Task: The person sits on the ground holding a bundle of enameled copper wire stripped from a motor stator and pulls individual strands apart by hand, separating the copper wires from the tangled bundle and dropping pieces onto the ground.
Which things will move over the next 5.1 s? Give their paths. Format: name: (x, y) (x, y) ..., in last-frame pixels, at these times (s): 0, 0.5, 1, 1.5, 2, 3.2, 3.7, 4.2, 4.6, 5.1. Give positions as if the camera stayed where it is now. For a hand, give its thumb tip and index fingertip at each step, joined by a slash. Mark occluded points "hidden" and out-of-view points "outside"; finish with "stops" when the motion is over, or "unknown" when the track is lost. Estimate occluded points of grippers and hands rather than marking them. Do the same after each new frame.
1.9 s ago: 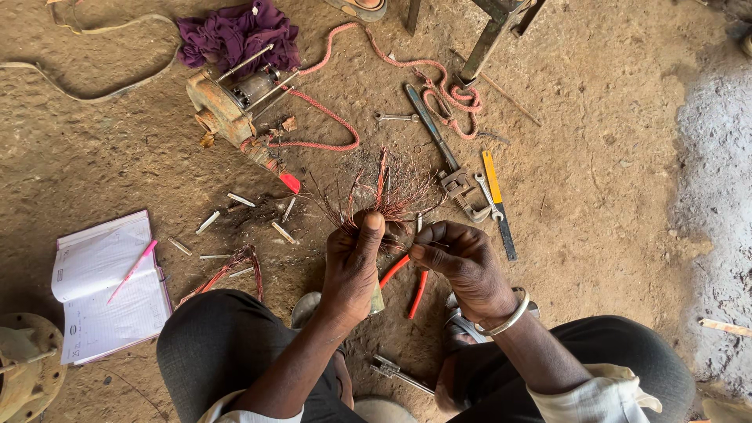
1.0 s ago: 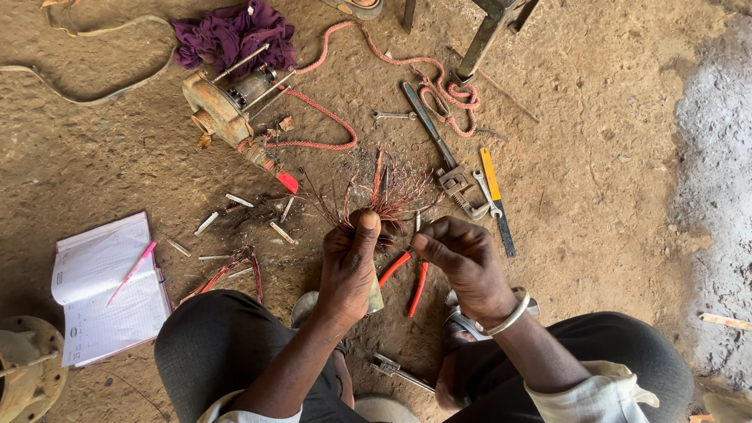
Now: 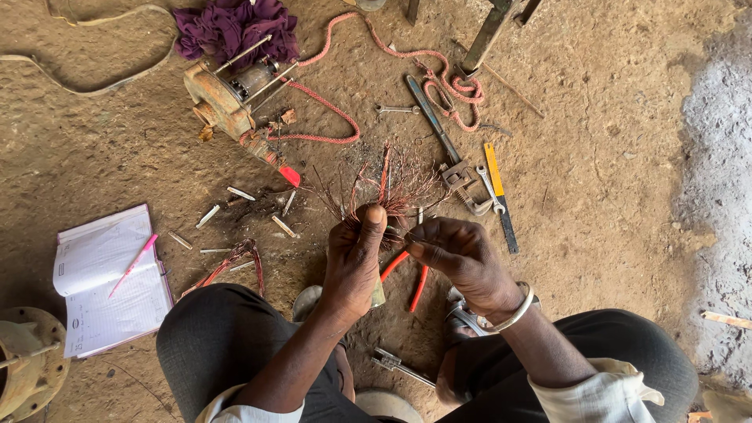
right hand: (414, 250)/(410, 246) (415, 252)/(410, 246) (412, 255)/(410, 247) (403, 251)/(402, 252) (435, 228)/(433, 231) (438, 229)/(434, 226) (440, 226)/(438, 227) (435, 230)/(427, 216) (421, 249)/(423, 213) (419, 248)/(428, 229)

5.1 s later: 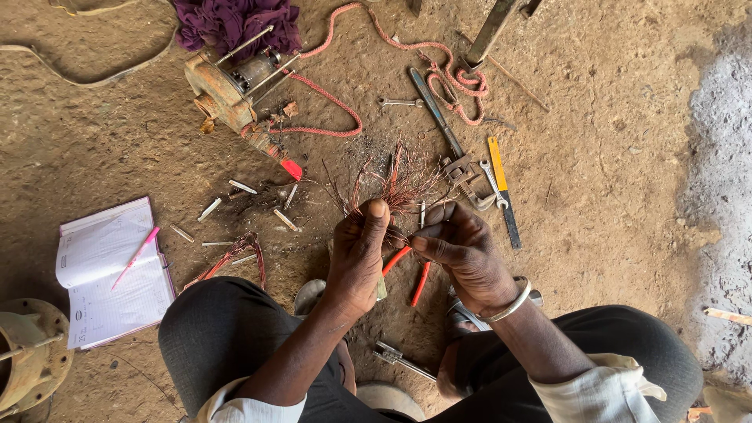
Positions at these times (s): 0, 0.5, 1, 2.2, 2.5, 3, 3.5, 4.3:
right hand: (421, 243)/(431, 223) (431, 229)/(433, 220) (426, 232)/(421, 226) (437, 226)/(440, 217) (432, 230)/(428, 221) (427, 229)/(422, 227) (428, 234)/(425, 226) (439, 223)/(437, 217)

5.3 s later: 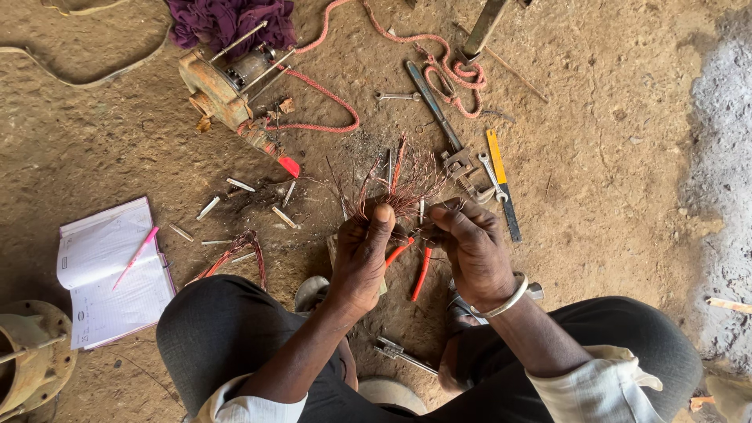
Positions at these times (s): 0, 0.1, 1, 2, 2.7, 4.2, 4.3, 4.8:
bundle of copper wire: (397, 201) (398, 202) (398, 204) (405, 209) (396, 203) (384, 194) stops
left hand: (384, 210)/(395, 234) (383, 212)/(397, 236) (389, 213)/(399, 234) (397, 220)/(410, 229) (380, 206)/(390, 208) (383, 209)/(388, 206) stops
right hand: (445, 214)/(437, 213) (445, 214)/(438, 210) (435, 226)/(433, 225) (442, 216)/(437, 208) (406, 237)/(409, 223) (419, 227)/(418, 228) (430, 219)/(427, 211) (413, 242)/(408, 241)

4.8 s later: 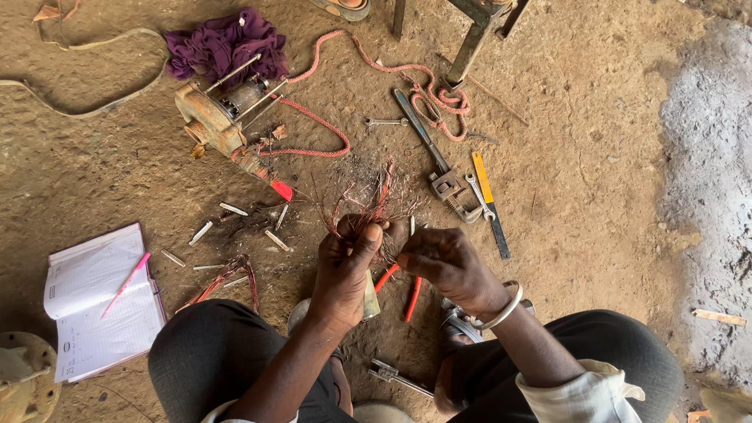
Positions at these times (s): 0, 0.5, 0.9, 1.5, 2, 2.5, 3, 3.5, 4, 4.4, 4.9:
bundle of copper wire: (375, 217) (376, 220) (376, 219) (375, 219) (380, 225) (382, 227) (383, 225) (385, 227) (389, 228) (393, 233) (388, 228)
left hand: (374, 232)/(380, 228) (380, 233)/(386, 232) (382, 230)/(387, 233) (380, 231)/(386, 232) (389, 236)/(392, 244) (391, 238)/(395, 242) (388, 237)/(391, 240) (392, 239)/(397, 241) (396, 239)/(400, 242) (404, 244)/(412, 252) (398, 237)/(406, 239)
right hand: (404, 261)/(400, 260) (437, 230)/(432, 229) (435, 229)/(428, 222) (430, 240)/(427, 238) (425, 235)/(426, 231) (423, 242)/(431, 247) (419, 244)/(429, 243) (424, 244)/(431, 238) (426, 245)/(436, 238) (425, 244)/(452, 214) (423, 245)/(447, 217)

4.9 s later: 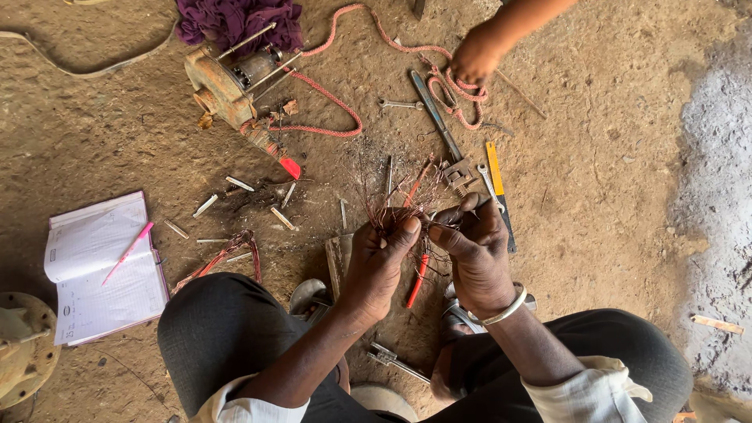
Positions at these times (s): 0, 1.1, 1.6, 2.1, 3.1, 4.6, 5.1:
left hand: (413, 224)/(420, 226) (414, 229)/(421, 232) (409, 230)/(415, 232) (399, 220)/(401, 216) (408, 225)/(411, 218) stops
right hand: (438, 233)/(464, 206) (443, 227)/(460, 204) (440, 224)/(444, 220) (416, 246)/(426, 250) (432, 231)/(433, 226) (432, 231)/(432, 221) (432, 229)/(430, 217)

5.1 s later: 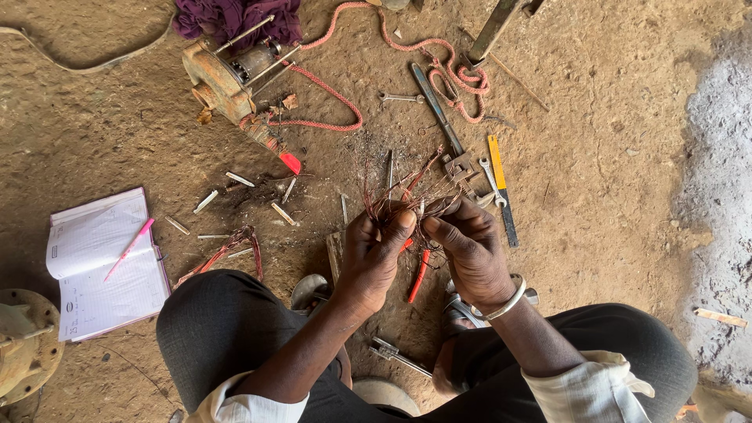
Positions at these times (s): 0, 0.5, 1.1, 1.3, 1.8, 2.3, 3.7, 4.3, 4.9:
right hand: (433, 224)/(431, 212) (437, 227)/(434, 219) (438, 226)/(443, 234) (432, 230)/(439, 224) (439, 223)/(458, 206) (441, 221)/(453, 211) (429, 222)/(438, 217) (420, 227)/(435, 220) (424, 228)/(437, 190)

